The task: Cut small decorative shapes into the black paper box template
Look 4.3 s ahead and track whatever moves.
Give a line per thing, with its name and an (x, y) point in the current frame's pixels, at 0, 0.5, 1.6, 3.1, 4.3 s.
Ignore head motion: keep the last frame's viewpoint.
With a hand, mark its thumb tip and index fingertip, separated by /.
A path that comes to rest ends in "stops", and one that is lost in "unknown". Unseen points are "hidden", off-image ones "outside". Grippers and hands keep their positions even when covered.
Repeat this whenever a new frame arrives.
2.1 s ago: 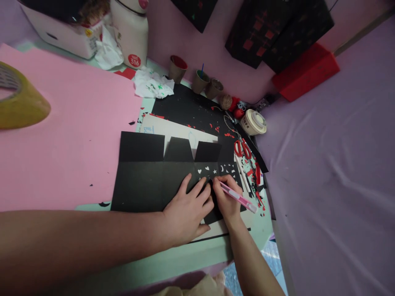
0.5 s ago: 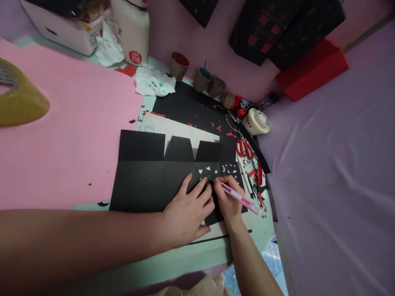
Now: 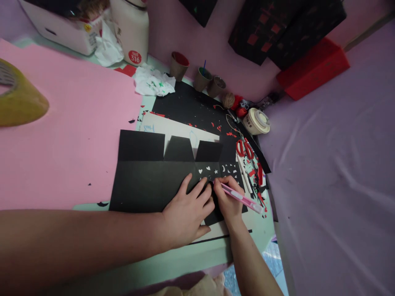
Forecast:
pink pen-style craft knife: (239, 197) (241, 192) (239, 185) (237, 185) (238, 188)
right hand: (216, 180)/(217, 186) (219, 177)/(221, 178) (220, 178)/(220, 179) (217, 178)/(221, 183) (218, 178)/(219, 185)

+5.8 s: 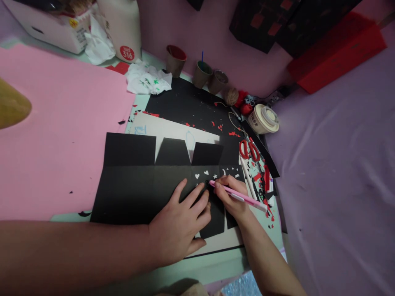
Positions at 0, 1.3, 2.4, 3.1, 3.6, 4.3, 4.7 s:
black paper box template: (165, 189) (166, 188) (165, 207) stops
pink pen-style craft knife: (238, 195) (244, 189) (238, 194) (232, 203) (232, 204) (230, 208) (230, 207)
left hand: (208, 241)/(209, 208) (208, 242)/(210, 209) (199, 239)/(206, 206) stops
right hand: (216, 184)/(217, 190) (221, 177)/(221, 176) (211, 179)/(214, 185) (209, 181)/(211, 189) (209, 182)/(210, 188) (207, 184)/(209, 190) (206, 186)/(209, 190)

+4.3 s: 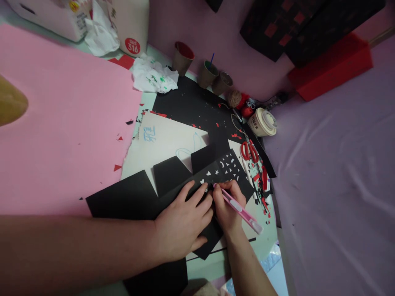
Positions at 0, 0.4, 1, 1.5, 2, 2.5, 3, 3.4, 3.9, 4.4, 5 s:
pink pen-style craft knife: (239, 209) (239, 208) (240, 209) (242, 209) (245, 202) (245, 200) (247, 198) (245, 203) (246, 200) stops
right hand: (216, 186)/(218, 192) (215, 188)/(218, 191) (216, 189)/(219, 193) (217, 191)/(219, 194) (220, 192)/(220, 193) (221, 193)/(221, 193) (223, 194)/(220, 192) stops

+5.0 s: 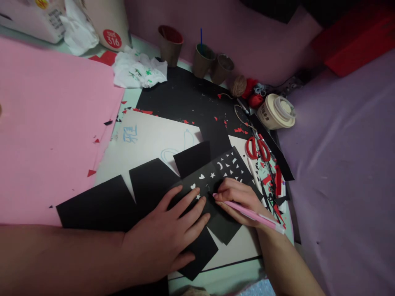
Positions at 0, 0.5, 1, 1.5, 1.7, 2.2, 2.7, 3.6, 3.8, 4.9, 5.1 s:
pink pen-style craft knife: (248, 213) (251, 212) (240, 217) (238, 215) (238, 215) (238, 217) (238, 222) (242, 213) (243, 212) (248, 213) (248, 213)
right hand: (218, 203)/(217, 206) (219, 198)/(220, 195) (213, 193)/(215, 196) (213, 192)/(214, 197) (212, 192)/(213, 196) (212, 193)/(213, 198) (210, 198)/(210, 200) (213, 201)/(211, 201) (215, 201)/(212, 201) (218, 204)/(213, 203) (218, 204)/(214, 204)

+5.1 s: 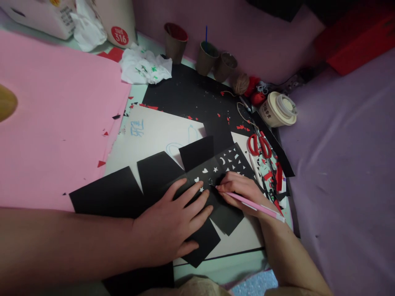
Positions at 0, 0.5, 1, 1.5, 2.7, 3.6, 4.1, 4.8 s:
black paper box template: (166, 208) (166, 208) (166, 208) (166, 208) (169, 204) (173, 212) (172, 207) (171, 217)
pink pen-style craft knife: (250, 204) (250, 201) (247, 202) (250, 203) (254, 193) (246, 197) (255, 198) (244, 195)
left hand: (202, 245)/(214, 209) (203, 245)/(214, 209) (203, 245)/(214, 209) (202, 245)/(213, 209) (202, 158)/(193, 131) (202, 159)/(203, 133) (199, 158)/(198, 130) (196, 205)/(202, 181)
right hand: (221, 196)/(217, 195) (221, 194)/(217, 193) (219, 195)/(214, 193) (221, 195)/(217, 196) (228, 186)/(224, 186) (223, 191)/(217, 187) (231, 189)/(226, 186) (217, 181)/(219, 188)

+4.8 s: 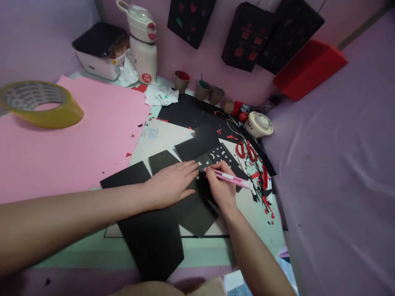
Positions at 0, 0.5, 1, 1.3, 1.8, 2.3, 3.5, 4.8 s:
pink pen-style craft knife: (229, 178) (225, 184) (228, 169) (229, 169) (228, 169) (229, 170) (230, 174) (230, 174)

